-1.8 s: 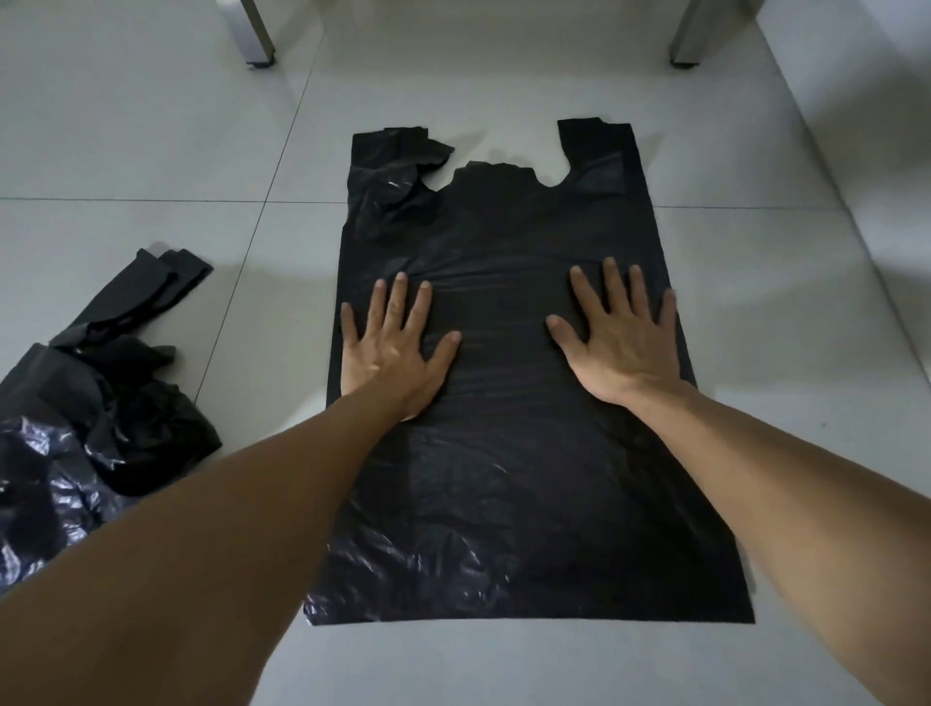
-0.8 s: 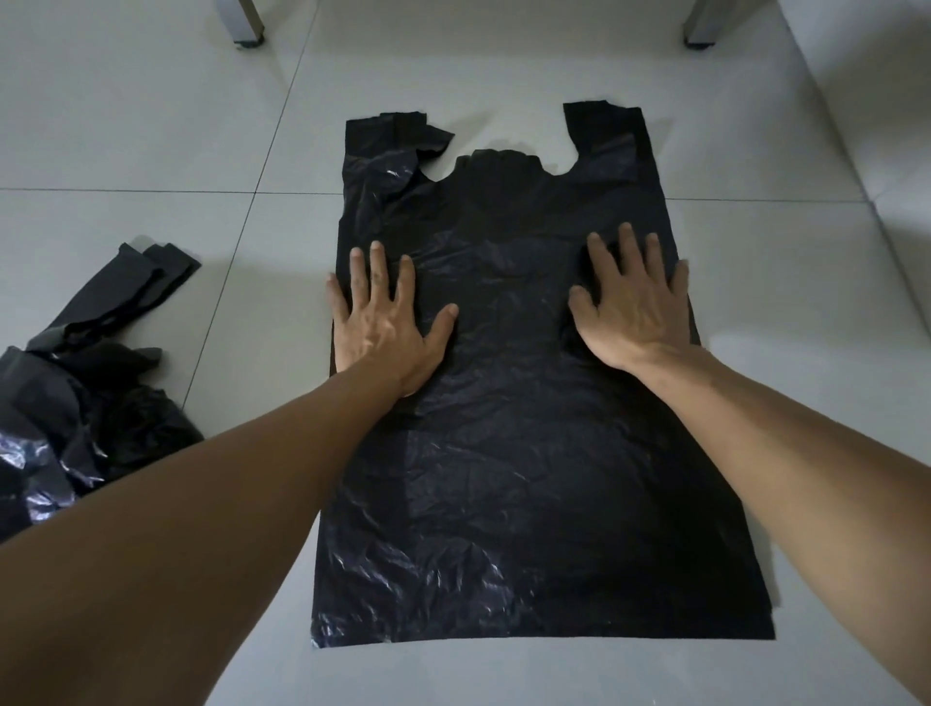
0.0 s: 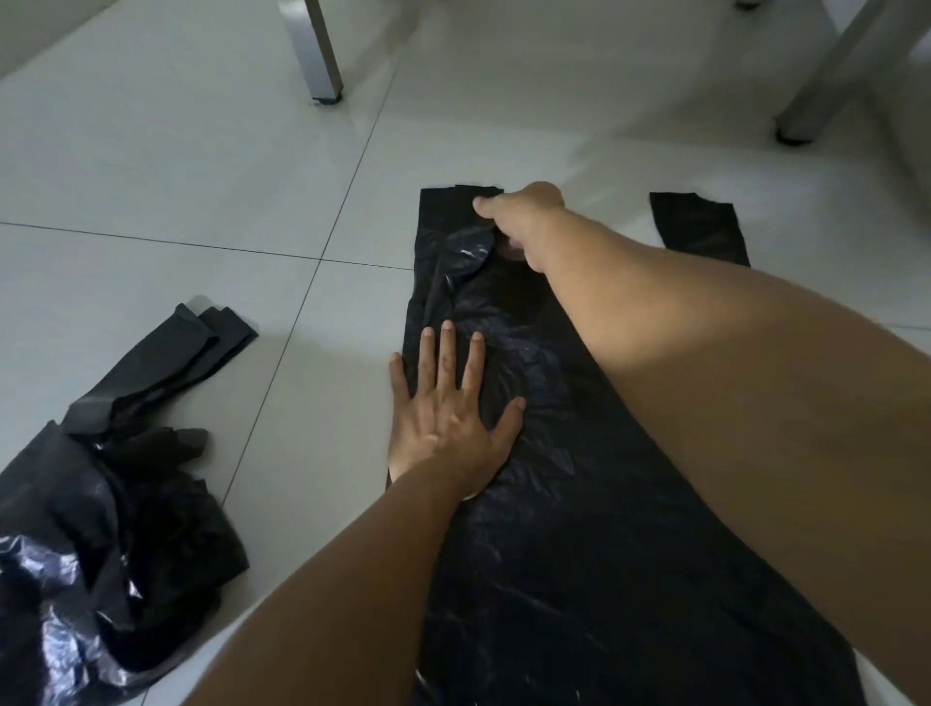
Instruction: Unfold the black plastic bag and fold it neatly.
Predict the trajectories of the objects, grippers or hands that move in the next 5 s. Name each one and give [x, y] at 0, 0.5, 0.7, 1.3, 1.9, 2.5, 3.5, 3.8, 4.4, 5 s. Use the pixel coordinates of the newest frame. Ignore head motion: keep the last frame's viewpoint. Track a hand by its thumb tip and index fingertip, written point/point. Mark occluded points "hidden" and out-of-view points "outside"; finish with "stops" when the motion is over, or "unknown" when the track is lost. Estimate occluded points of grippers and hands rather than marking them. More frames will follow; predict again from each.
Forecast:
black plastic bag: [596, 488] [589, 478] [596, 470] [593, 486] [585, 484] [601, 506] [597, 508] [604, 494] [596, 486] [579, 466]
left hand: [518, 393]/[474, 325] [517, 393]/[471, 325] [511, 389]/[471, 324] [508, 390]/[473, 326] [465, 402]/[451, 319] [436, 574]/[383, 525] [475, 656]/[419, 554] [606, 610]/[565, 503] [671, 369]/[653, 308] [669, 374]/[653, 308]
right hand: [478, 200]/[500, 210] [472, 183]/[485, 179] [540, 196]/[543, 164] [658, 297]/[682, 253] [703, 521]/[736, 457] [821, 662]/[878, 680] outside/[844, 639] [777, 610]/[769, 536] [724, 435]/[710, 382] [656, 259]/[686, 227]

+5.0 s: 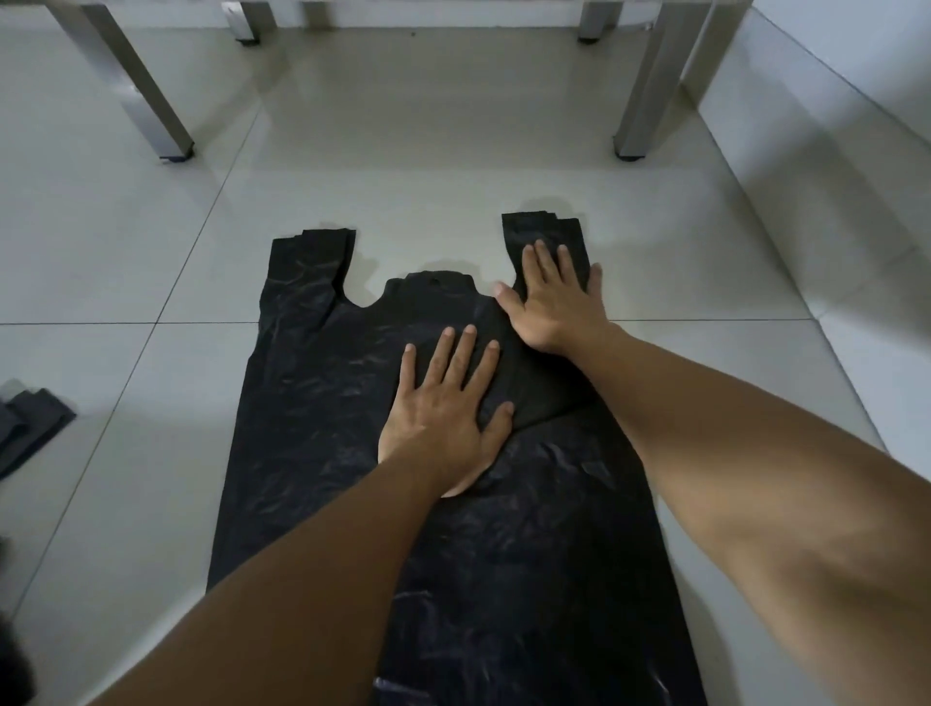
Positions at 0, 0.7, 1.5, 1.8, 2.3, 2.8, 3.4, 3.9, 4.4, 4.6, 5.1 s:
black plastic bag: [454, 502] [457, 506] [435, 486] [420, 487] [406, 479] [412, 481] [414, 529] stops
left hand: [509, 398]/[492, 333] [478, 396]/[458, 332] [355, 333]/[316, 285] [336, 330]/[315, 282] [330, 298]/[314, 256] [326, 281]/[303, 238] [308, 460]/[285, 398] [36, 578]/[30, 526] outside outside outside
right hand: [500, 283]/[531, 248] [503, 321]/[512, 278] [485, 323]/[511, 281] [408, 321]/[413, 257] [349, 347]/[379, 294] [347, 346]/[382, 295] [360, 338]/[386, 301] [246, 436]/[289, 438] outside outside outside

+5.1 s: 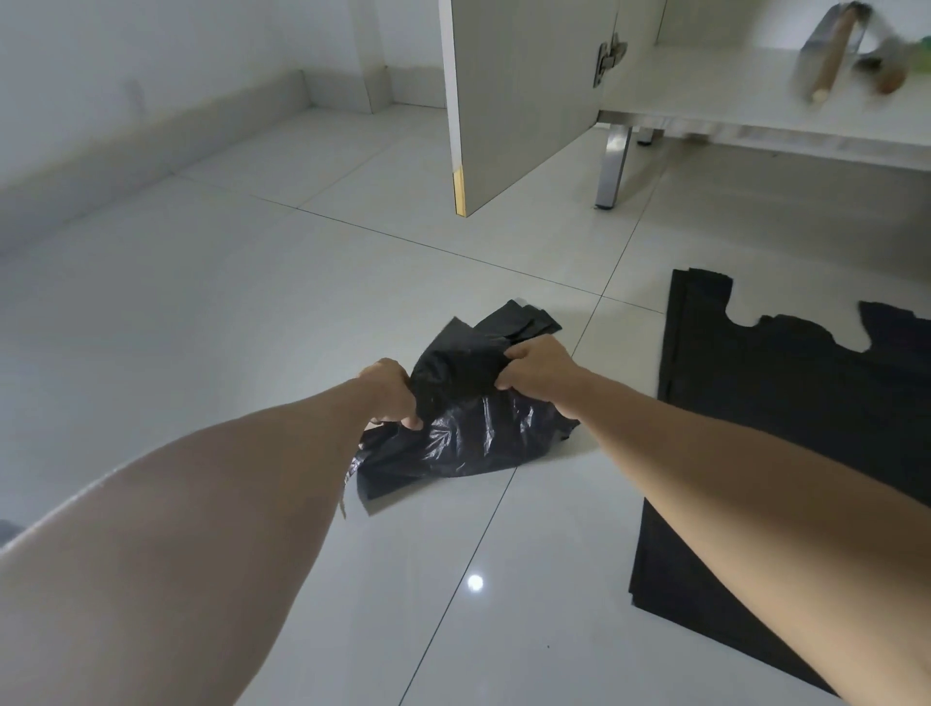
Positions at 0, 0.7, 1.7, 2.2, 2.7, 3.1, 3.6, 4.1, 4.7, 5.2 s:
black plastic bag: [465, 393] [489, 302] [523, 425] [542, 389] [630, 332] [637, 291] [675, 349] [799, 380] [819, 456] [806, 477]
crumpled black plastic bag: [393, 459] [400, 345] [402, 362] [438, 308] [446, 366] [485, 361] stops
left hand: [419, 425]/[404, 401] [403, 262]/[396, 263] [437, 431]/[394, 425] [415, 326]/[422, 330] [391, 340]/[389, 349] [573, 261]/[573, 336] [601, 214]/[572, 230] [732, 317]/[699, 311] [727, 413]/[703, 405] [721, 413]/[705, 399]
right hand: [501, 389]/[508, 379] [605, 266]/[584, 249] [604, 416]/[603, 420] [615, 342]/[597, 339] [671, 245]/[667, 255] [740, 245]/[706, 232] [821, 268]/[823, 269] outside outside outside

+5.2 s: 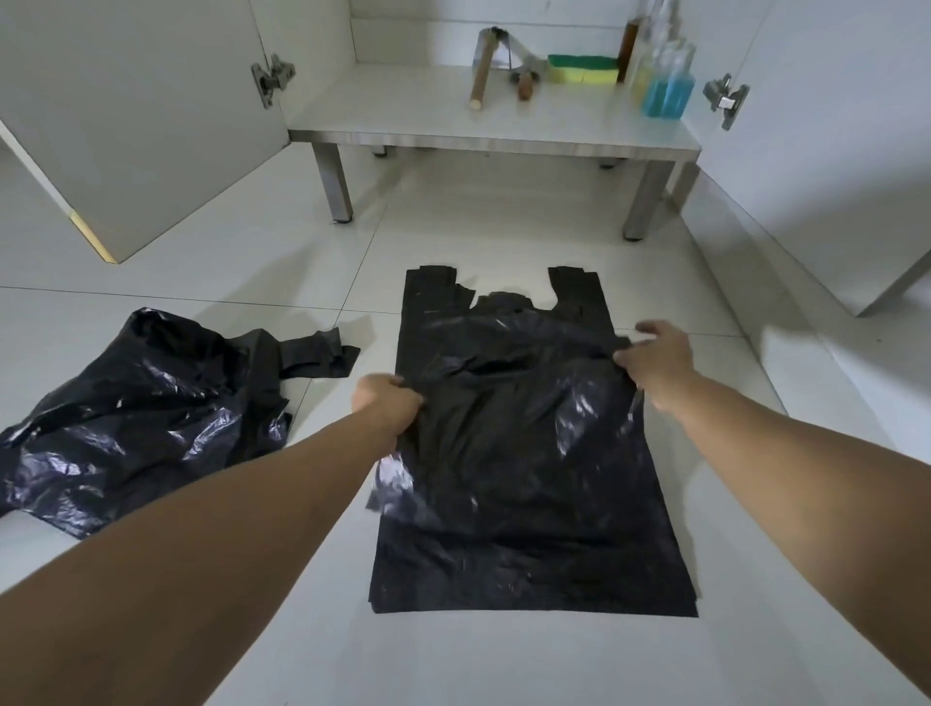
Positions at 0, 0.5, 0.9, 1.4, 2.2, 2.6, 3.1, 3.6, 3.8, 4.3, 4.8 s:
black plastic bag: [509, 429] [514, 427] [518, 426] [518, 431] [519, 440] [521, 444] [523, 435] stops
left hand: [419, 400]/[409, 390] [430, 465]/[406, 458] [411, 517]/[413, 502] [412, 554]/[408, 538] [387, 582]/[377, 569] [400, 545]/[379, 488] [525, 508]/[518, 462] [508, 522]/[488, 467] [488, 519]/[468, 463] [467, 494]/[456, 446] [494, 499]/[476, 448]
right hand: [617, 358]/[638, 333] [614, 423]/[648, 387] [629, 483]/[655, 434] [635, 556]/[649, 480] [664, 570]/[674, 504] [662, 556]/[668, 493] [572, 497]/[567, 456] [560, 522]/[579, 475] [584, 526]/[610, 480] [590, 518]/[611, 471] [573, 503]/[588, 457]

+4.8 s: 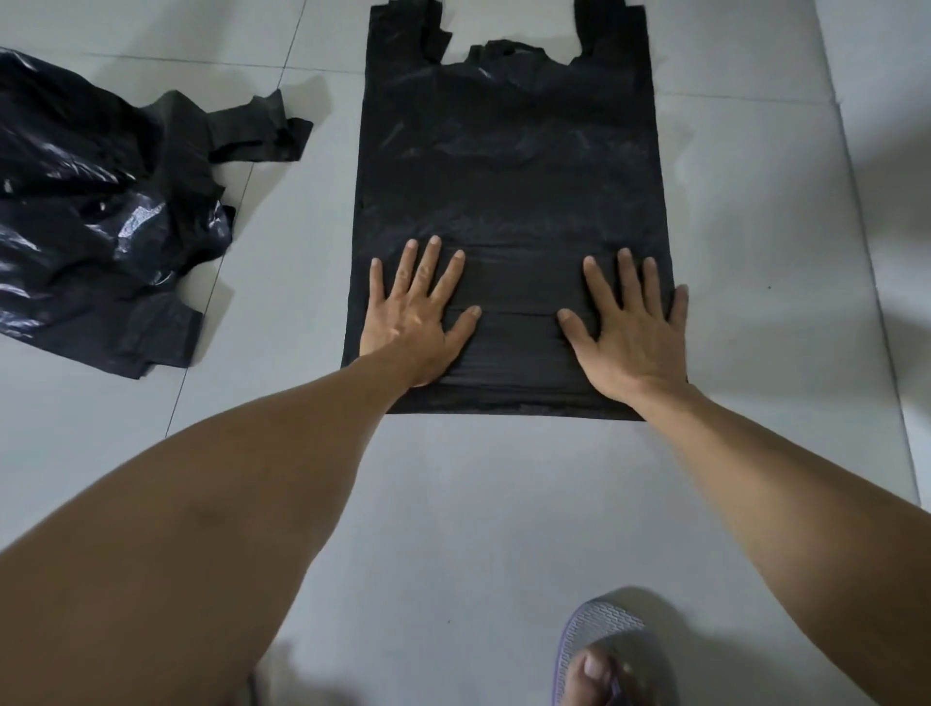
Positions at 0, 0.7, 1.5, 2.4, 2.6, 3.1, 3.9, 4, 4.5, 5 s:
black plastic bag: [511, 226] [511, 225] [508, 227] [507, 245] [509, 245] [510, 256] [511, 232] [511, 230] [515, 213] [509, 207]
left hand: [475, 305]/[456, 246] [486, 263]/[480, 207] [469, 219]/[458, 165] [448, 192]/[420, 144] [449, 192]/[422, 143] [487, 136]/[477, 94] [461, 113]/[428, 71] stops
right hand: [567, 309]/[593, 259] [533, 269]/[537, 211] [528, 209]/[539, 161] [556, 176]/[587, 135] [504, 143]/[523, 102] [512, 142]/[539, 103] [562, 89]/[596, 58] [561, 88]/[595, 57] [449, 19]/[443, 17] outside

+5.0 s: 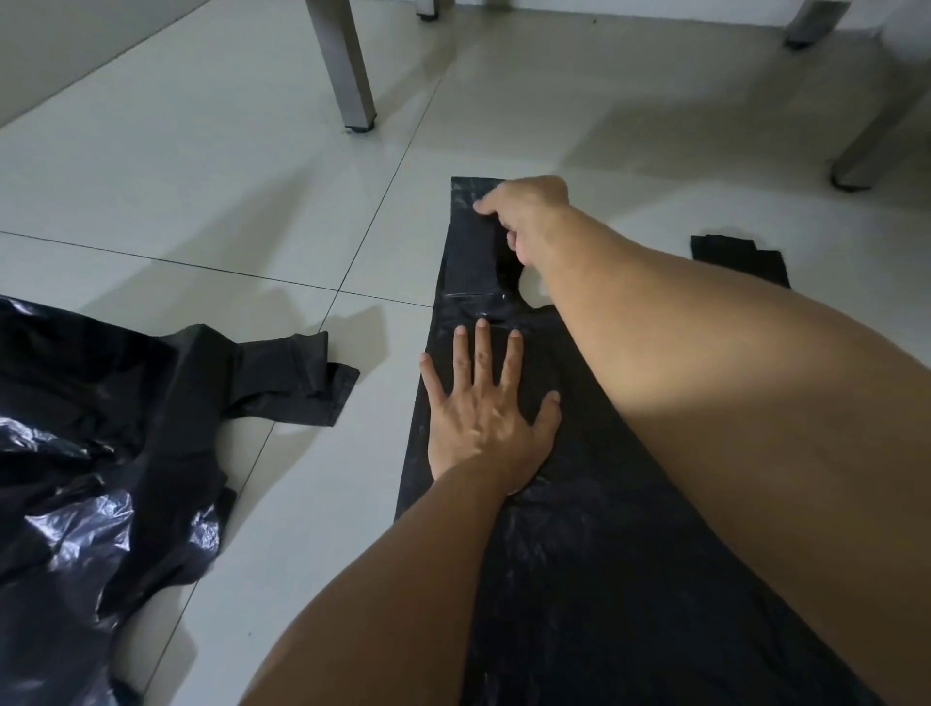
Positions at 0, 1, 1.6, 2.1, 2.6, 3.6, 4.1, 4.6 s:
black plastic bag: [611, 517] [609, 533] [609, 530] [608, 529] [607, 539] [638, 645] [645, 665] [639, 681]
left hand: [553, 386]/[513, 323] [554, 386]/[515, 323] [555, 387]/[516, 323] [554, 386]/[515, 323] [545, 387]/[507, 325] outside/[554, 643] outside/[420, 682] outside/[389, 689]
right hand: [472, 213]/[488, 212] [611, 331]/[620, 282] [722, 315]/[747, 291] [737, 273]/[748, 241] [703, 414]/[733, 360] outside/[713, 663] outside outside

